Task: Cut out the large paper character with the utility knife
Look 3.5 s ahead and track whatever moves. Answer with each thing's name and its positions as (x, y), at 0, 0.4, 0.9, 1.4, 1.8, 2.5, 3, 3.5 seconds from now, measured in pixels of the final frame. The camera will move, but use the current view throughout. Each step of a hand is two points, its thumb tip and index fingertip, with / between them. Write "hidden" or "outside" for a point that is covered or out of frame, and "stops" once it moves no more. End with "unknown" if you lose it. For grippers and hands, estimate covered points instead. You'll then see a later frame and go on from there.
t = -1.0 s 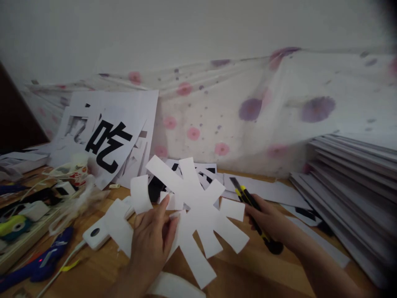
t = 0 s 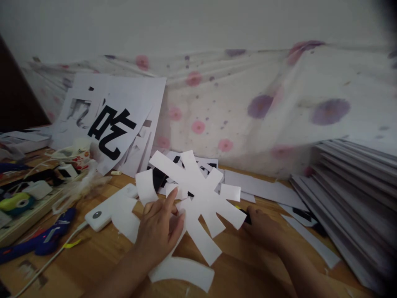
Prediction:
white cut-out paper character: (189, 210) (190, 212) (194, 220) (205, 237) (202, 231) (198, 232) (196, 227) (193, 210)
yellow and black utility knife: (247, 218) (255, 226) (258, 232) (261, 228) (264, 225) (261, 230) (256, 225) (250, 219)
left hand: (180, 214)/(177, 188) (180, 215)/(180, 191) (184, 223)/(186, 198) (192, 247)/(201, 219) (189, 244)/(193, 210) (184, 237)/(182, 202) (186, 232)/(182, 198) (194, 226)/(182, 194)

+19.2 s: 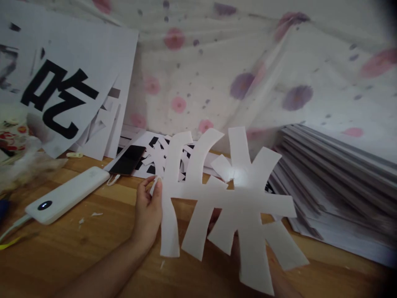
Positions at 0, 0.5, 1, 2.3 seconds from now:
white cut-out paper character: (223, 199) (224, 199) (208, 184) (205, 180)
left hand: (161, 179)/(156, 178) (161, 180)/(157, 179) (151, 176)/(147, 174) (154, 178)/(149, 175)

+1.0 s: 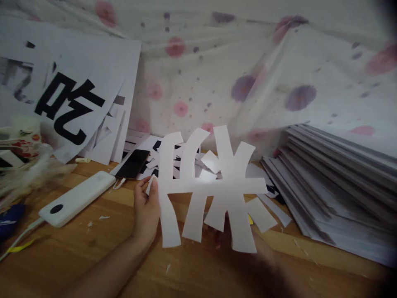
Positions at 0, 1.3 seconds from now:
right hand: (225, 229)/(216, 232) (215, 217)/(210, 217)

